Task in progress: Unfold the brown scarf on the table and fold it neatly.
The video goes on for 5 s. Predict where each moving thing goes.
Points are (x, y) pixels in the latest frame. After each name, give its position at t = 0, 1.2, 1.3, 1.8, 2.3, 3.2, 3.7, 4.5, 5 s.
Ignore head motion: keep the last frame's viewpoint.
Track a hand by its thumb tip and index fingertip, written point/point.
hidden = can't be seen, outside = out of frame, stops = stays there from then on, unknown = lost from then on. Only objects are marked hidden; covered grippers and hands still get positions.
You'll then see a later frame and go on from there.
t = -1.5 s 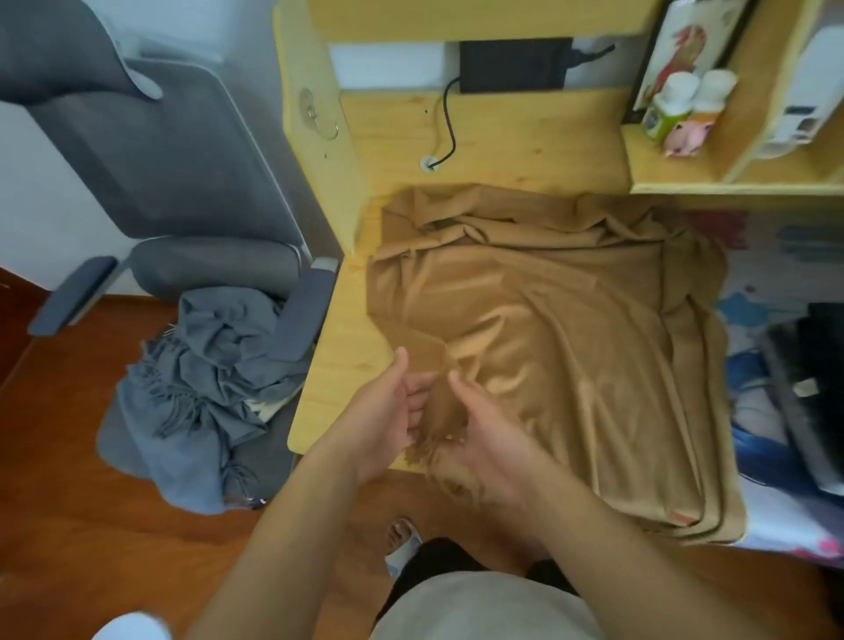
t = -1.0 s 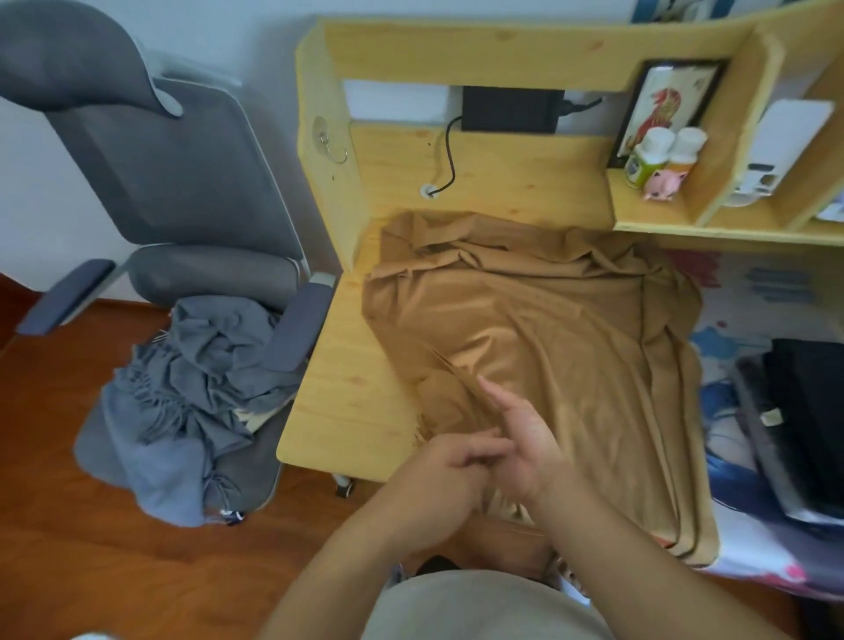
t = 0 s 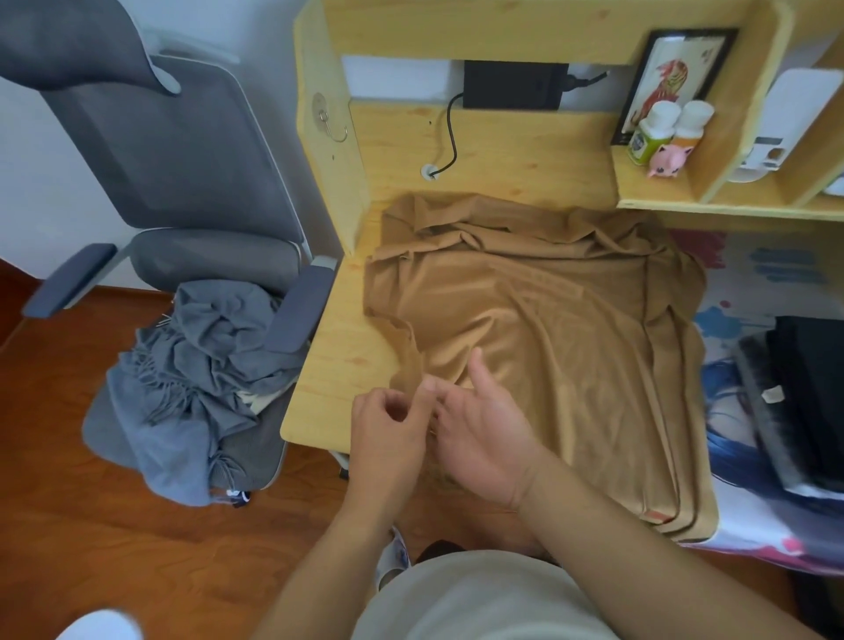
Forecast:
brown fringed scarf: (547, 346) (511, 358) (513, 353) (523, 349) (514, 348) (543, 335) (546, 326) stops
left hand: (429, 383)/(420, 409) (299, 442)/(303, 454) (325, 440)/(331, 453) (406, 455)/(428, 431) (278, 401)/(283, 386) (542, 439)/(537, 448) (543, 420)/(524, 447) (551, 438)/(543, 444) (555, 449)/(548, 449)
right hand: (467, 348)/(393, 385) (637, 471)/(657, 456) (682, 495)/(718, 491) (704, 478)/(709, 492) (738, 474)/(745, 476) (633, 405)/(619, 391) (568, 432)/(553, 422) (559, 428)/(557, 424) (554, 413)/(544, 424)

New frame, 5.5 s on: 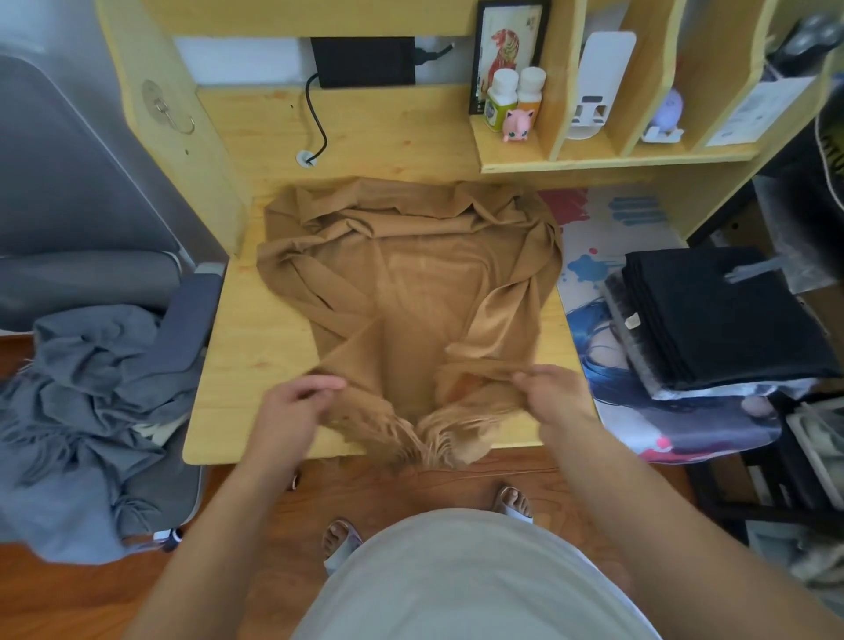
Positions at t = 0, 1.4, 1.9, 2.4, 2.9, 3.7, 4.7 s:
brown fringed scarf: (417, 301) (409, 324) (407, 342) (410, 353) (408, 330) (406, 328) (382, 335)
left hand: (324, 392)/(347, 387) (170, 411)/(196, 410) (165, 473)/(162, 492) (200, 485)/(186, 502) (311, 426)/(301, 399) (364, 388)/(348, 370) (324, 292)/(316, 272)
right hand: (516, 384)/(516, 377) (638, 369)/(621, 363) (633, 432)/(620, 435) (629, 440)/(640, 453) (546, 405)/(541, 386) (481, 372)/(495, 346) (391, 298)/(398, 278)

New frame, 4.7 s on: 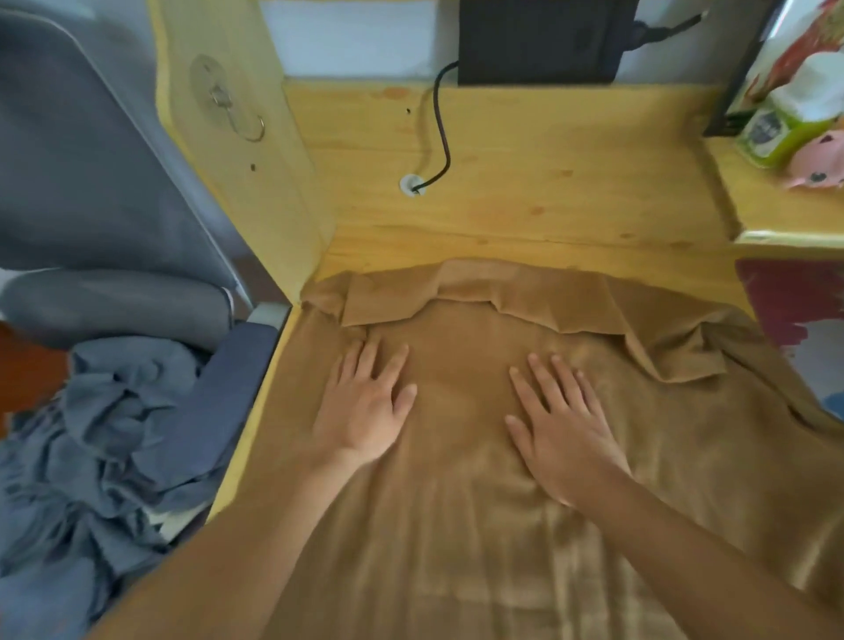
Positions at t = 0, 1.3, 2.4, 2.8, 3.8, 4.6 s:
brown fringed scarf: (488, 468) (537, 408) (591, 451) (563, 453) (526, 430) (528, 441)
left hand: (410, 383)/(402, 346) (430, 335)/(415, 300) (556, 372)/(533, 330) (575, 439)/(549, 393) (415, 311)/(393, 280) (381, 328)/(359, 319)
right hand: (512, 413)/(521, 373) (727, 318)/(749, 296) outside (660, 376)/(668, 334) (572, 358)/(579, 319) (719, 344)/(720, 336)

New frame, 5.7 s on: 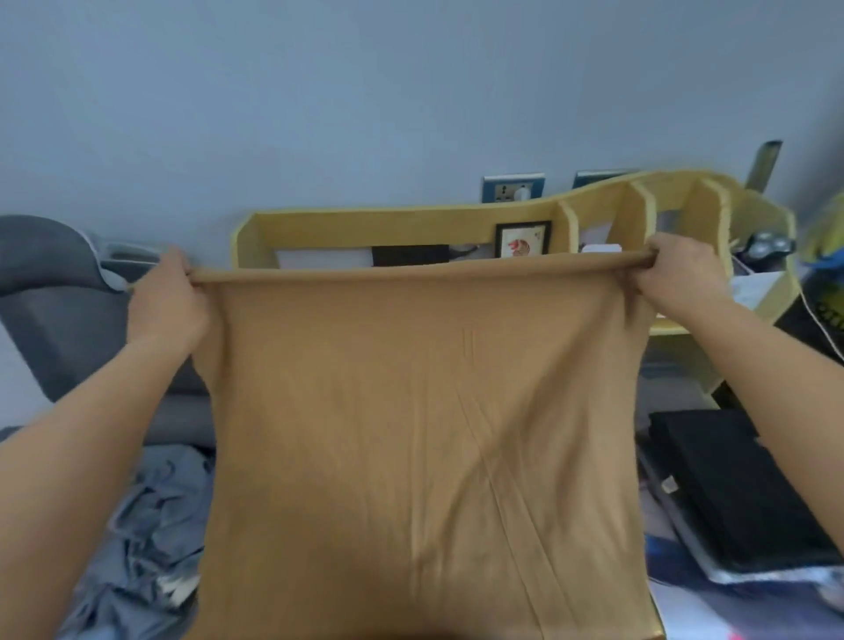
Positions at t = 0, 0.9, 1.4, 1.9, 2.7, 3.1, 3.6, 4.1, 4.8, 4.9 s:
brown fringed scarf: (425, 449) (429, 455) (448, 447) (477, 446) (493, 476) (489, 472) (487, 477) (431, 465) (439, 486) (446, 496)
left hand: (184, 290)/(187, 279) (123, 294)/(138, 282) (430, 250)/(460, 238) (464, 260)/(459, 247) (506, 307)/(504, 286) (478, 308)/(488, 231) (476, 322)/(464, 305) (388, 272)/(382, 281) (315, 267)/(312, 278) (317, 277)/(309, 287)
right hand: (639, 269)/(650, 274) (708, 284)/(686, 268) (445, 270)/(429, 264) (464, 269)/(453, 266) (447, 299)/(456, 294) (452, 301)/(446, 295) (432, 322)/(434, 319) (496, 476)/(486, 440) (558, 456)/(528, 449) (556, 460)/(539, 472)

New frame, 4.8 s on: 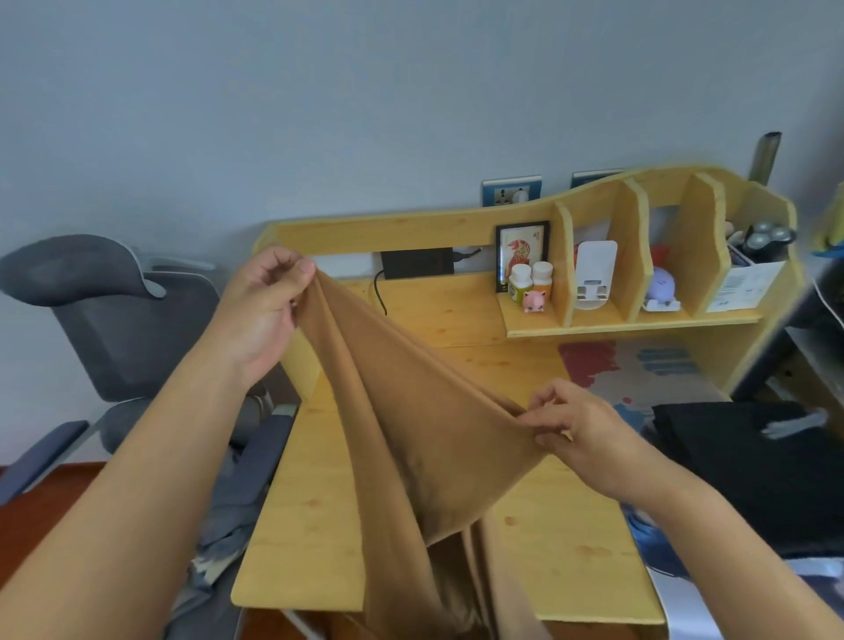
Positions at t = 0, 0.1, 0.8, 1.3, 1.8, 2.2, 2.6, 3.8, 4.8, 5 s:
brown fringed scarf: (422, 455) (428, 464) outside outside (293, 636) (376, 520) (415, 419) (399, 441) (404, 465) (420, 476)
left hand: (312, 265)/(307, 272) (310, 271)/(303, 280) outside outside (67, 471)/(77, 472) (193, 318)/(195, 329) (245, 201)/(268, 206) (300, 329)/(310, 332) (319, 428)/(323, 429) (345, 501)/(345, 501)
right hand: (539, 435)/(510, 428) (538, 439)/(522, 450) (166, 565)/(201, 573) (345, 480)/(372, 490) (487, 404)/(490, 319) (553, 311)/(565, 291) (565, 164)/(549, 160) (509, 325)/(497, 319) (516, 423)/(503, 427) (505, 488)/(502, 492)

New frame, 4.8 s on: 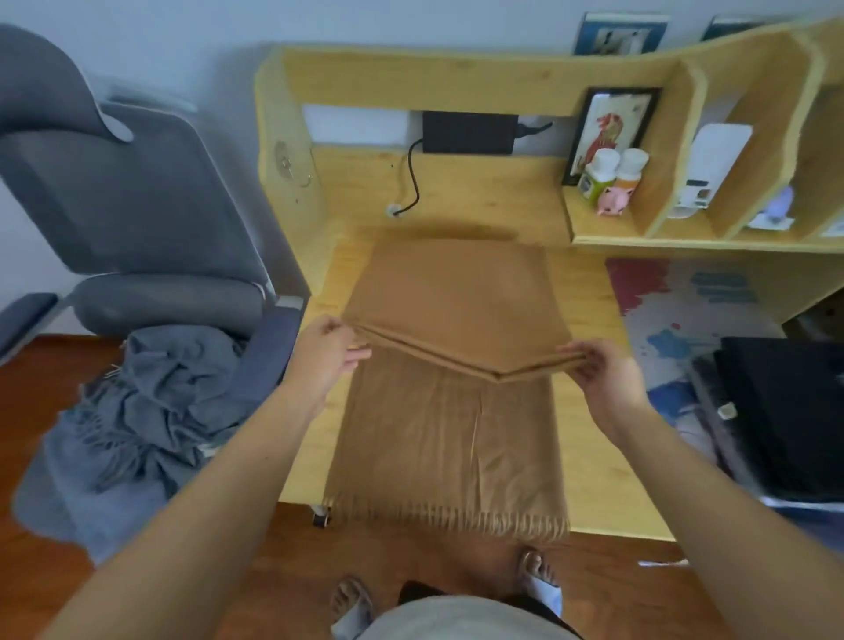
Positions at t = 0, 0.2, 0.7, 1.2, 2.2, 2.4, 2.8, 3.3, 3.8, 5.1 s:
left hand: (351, 332)/(356, 334) (373, 410)/(370, 409) (370, 305)/(379, 297) (367, 368)/(350, 354) (369, 463)/(361, 471) (365, 464)/(362, 469) (372, 474)/(373, 472) (356, 468)/(353, 476) (385, 480)/(393, 483) (368, 448)/(375, 463)
right hand: (584, 346)/(570, 350) (548, 410)/(543, 413) (550, 304)/(546, 297) (544, 368)/(546, 369) (467, 467)/(462, 450) (465, 462)/(465, 450) (359, 452)/(363, 468) (379, 473)/(379, 461) (371, 459)/(373, 466) (356, 472)/(360, 461)

